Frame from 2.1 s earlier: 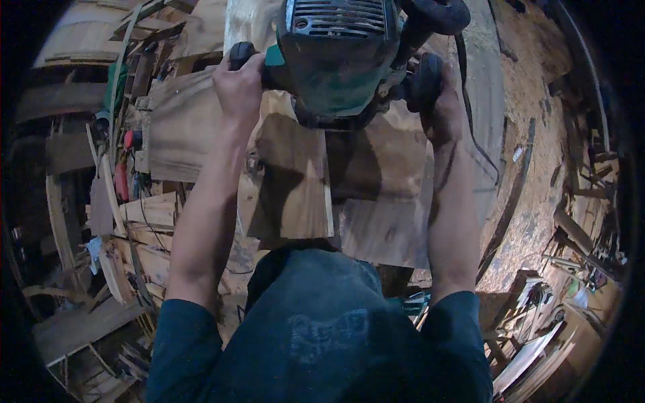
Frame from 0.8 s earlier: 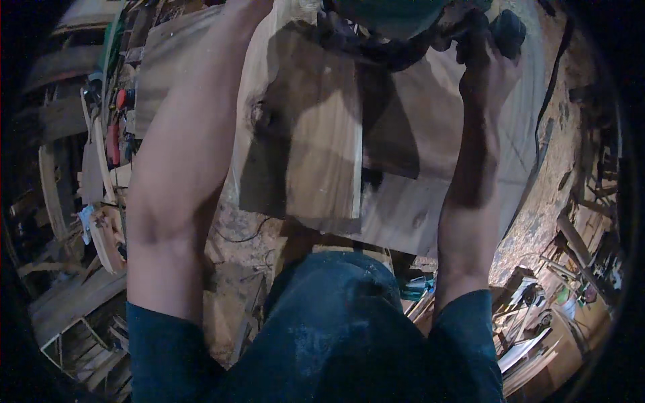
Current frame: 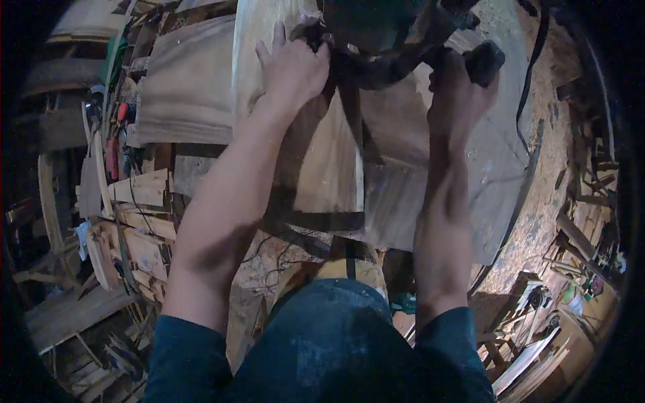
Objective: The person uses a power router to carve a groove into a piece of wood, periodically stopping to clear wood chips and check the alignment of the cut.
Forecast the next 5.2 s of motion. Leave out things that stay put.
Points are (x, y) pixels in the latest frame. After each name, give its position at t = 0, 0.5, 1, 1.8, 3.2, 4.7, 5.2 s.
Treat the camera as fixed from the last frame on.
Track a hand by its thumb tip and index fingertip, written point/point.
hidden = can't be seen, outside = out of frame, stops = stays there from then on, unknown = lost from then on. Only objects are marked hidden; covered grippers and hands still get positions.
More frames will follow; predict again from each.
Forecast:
green and black power router: (378, 22) outside outside outside outside stops
left hand: (325, 44)/(301, 35) (327, 29)/(313, 10) outside outside outside outside outside
right hand: (454, 48)/(459, 57) (451, 34)/(460, 40) outside outside outside outside outside

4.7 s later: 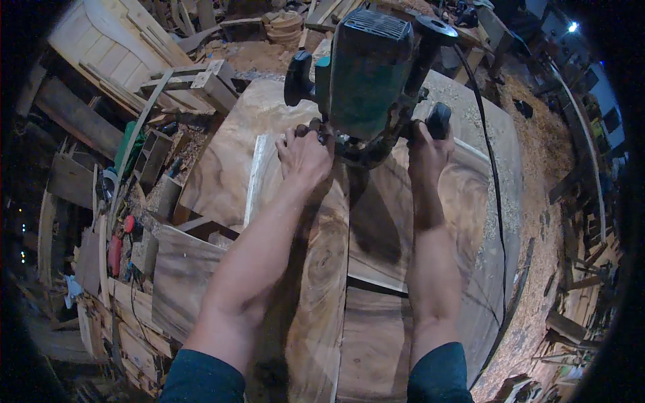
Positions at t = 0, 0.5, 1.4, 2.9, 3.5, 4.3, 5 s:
green and black power router: (367, 91) (369, 92) (374, 129) (362, 109) (362, 135) (364, 171) (365, 196)
left hand: (331, 134)/(316, 127) (331, 140)/(313, 138) (328, 167)/(313, 171) (326, 151)/(309, 153) (324, 181)/(305, 181) (322, 212)/(306, 199) (324, 230)/(311, 204)
right hand: (418, 120)/(426, 119) (420, 126)/(428, 127) (417, 173)/(431, 167) (409, 149)/(422, 147) (415, 182)/(427, 183) (411, 217)/(438, 214) (411, 241)/(439, 235)

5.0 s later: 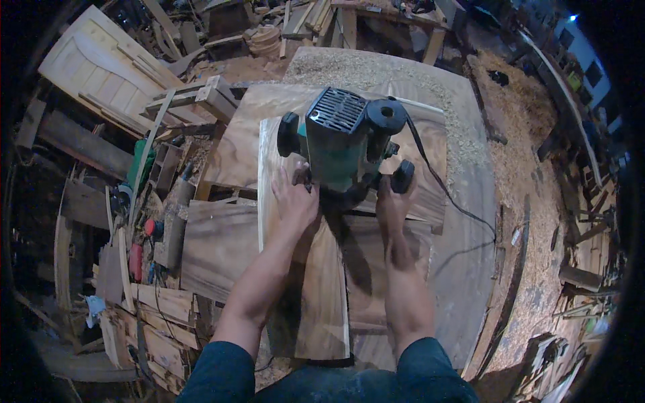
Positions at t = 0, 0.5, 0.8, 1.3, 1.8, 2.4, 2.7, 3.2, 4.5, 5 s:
green and black power router: (341, 149) (341, 144) (333, 108) (332, 109) (335, 147) (341, 165) (343, 177) (344, 185) (331, 162) (344, 195)
left hand: (315, 178)/(303, 164) (314, 183)/(304, 168) (309, 150)/(300, 148) (313, 147)/(302, 146) (312, 181)/(302, 168) (316, 203)/(305, 186) (315, 215)/(303, 195) (317, 222)/(307, 203) (313, 198)/(304, 185) (321, 230)/(314, 210)
right hand: (383, 176)/(407, 171) (387, 171)/(401, 168) (376, 130)/(388, 125) (376, 135)/(389, 129) (379, 175)/(395, 172) (383, 200)/(410, 191) (384, 212)/(414, 203) (388, 220)/(417, 214) (378, 194)/(398, 186) (395, 231)/(417, 224)

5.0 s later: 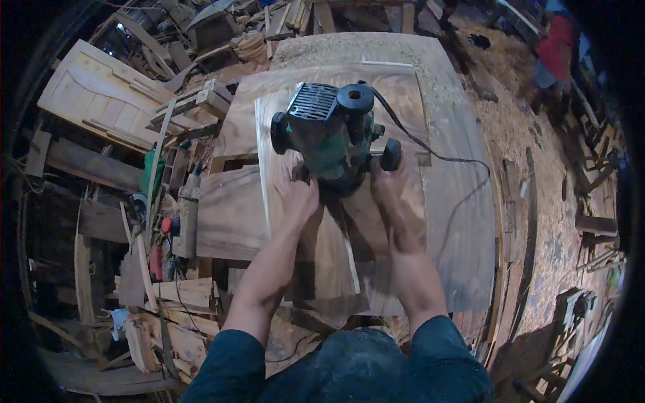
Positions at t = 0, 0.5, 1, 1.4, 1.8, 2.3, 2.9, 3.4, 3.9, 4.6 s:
green and black power router: (326, 139) (326, 154) (336, 170) (344, 187) (340, 184) (320, 148) (297, 88) (322, 134) (336, 181) (354, 207)
left hand: (313, 177)/(305, 163) (312, 192)/(298, 176) (317, 210)/(306, 194) (322, 230)/(313, 211) (320, 226)/(311, 209) (306, 191)/(293, 176) (290, 126)/(280, 121) (308, 177)/(299, 166) (318, 224)/(307, 207) (330, 245)/(318, 227)
right hand: (375, 159)/(395, 151) (372, 175)/(397, 161) (382, 199)/(395, 188) (395, 216)/(407, 211) (398, 210)/(408, 206) (371, 169)/(387, 158) (338, 93)/(350, 88) (370, 162)/(386, 153) (391, 216)/(405, 205) (406, 244)/(416, 235)

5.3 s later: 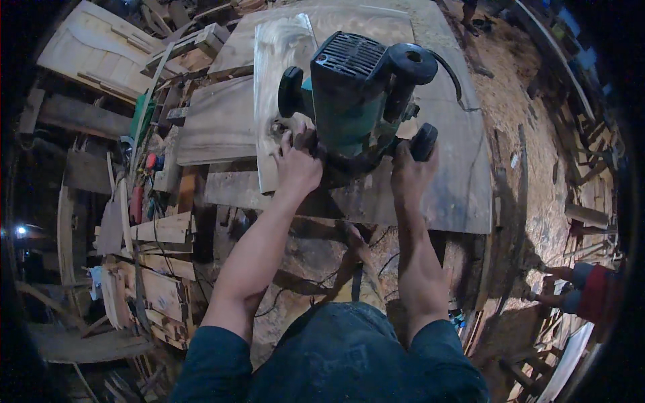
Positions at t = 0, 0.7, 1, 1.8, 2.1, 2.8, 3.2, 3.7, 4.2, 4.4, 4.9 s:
green and black power router: (355, 105) (339, 74) (329, 44) (330, 44) (324, 26) (318, 33) (333, 54) (347, 79) (349, 88) (353, 90) (358, 94)
narrow wooden plank with a knot: (284, 101) (284, 101) (284, 101) (292, 107) (290, 77) (284, 73) stops
left hand: (319, 153)/(309, 128) (316, 120)/(303, 110) (309, 87)/(297, 81) (320, 202)/(297, 175) (304, 149)/(289, 123) (298, 65)/(288, 64) (305, 100)/(294, 102) (313, 125)/(299, 115) (314, 135)/(305, 115) stops
right hand: (406, 142)/(412, 140) (391, 97)/(400, 98) (375, 62)/(387, 59) (366, 57)/(387, 56) (362, 36)/(379, 37) (357, 42)/(379, 40) (376, 76)/(396, 75) (394, 107)/(401, 109) (393, 120)/(401, 119) (394, 126)/(401, 126) (394, 143)/(402, 144)

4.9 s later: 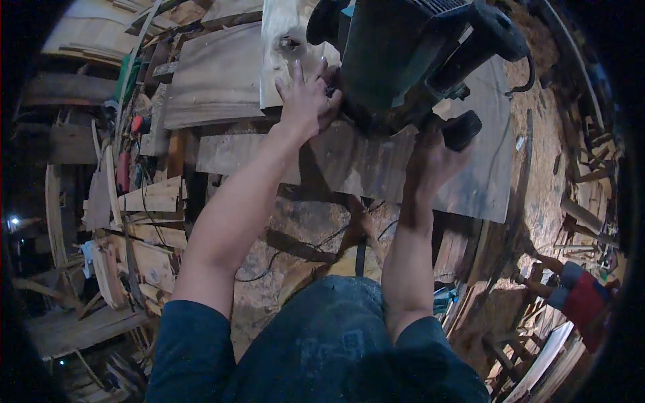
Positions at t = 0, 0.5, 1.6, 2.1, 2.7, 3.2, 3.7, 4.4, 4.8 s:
green and black power router: (395, 55) (408, 61) (326, 10) (316, 9) (496, 103) (488, 131) (480, 132) (499, 110) (499, 110)
narrow wooden plank with a knot: (294, 20) (294, 20) (294, 20) (294, 20) (294, 20) (294, 20) (304, 14) (314, 9) (300, 15)
left hand: (333, 97)/(328, 71) (339, 94)/(325, 76) (307, 46)/(293, 41) (269, 6)/outside (468, 69)/(444, 71) (471, 99)/(449, 102) (283, 83)/(256, 85) (297, 97)/(278, 95) (291, 128)/(274, 125)
right hand: (437, 121)/(445, 123) (439, 124)/(445, 127) (396, 20)/(410, 7) (401, 25)/(417, 11) (534, 126)/(529, 122) (518, 148)/(514, 154) (518, 134)/(514, 140) (358, 103)/(370, 101) (345, 114)/(364, 105)

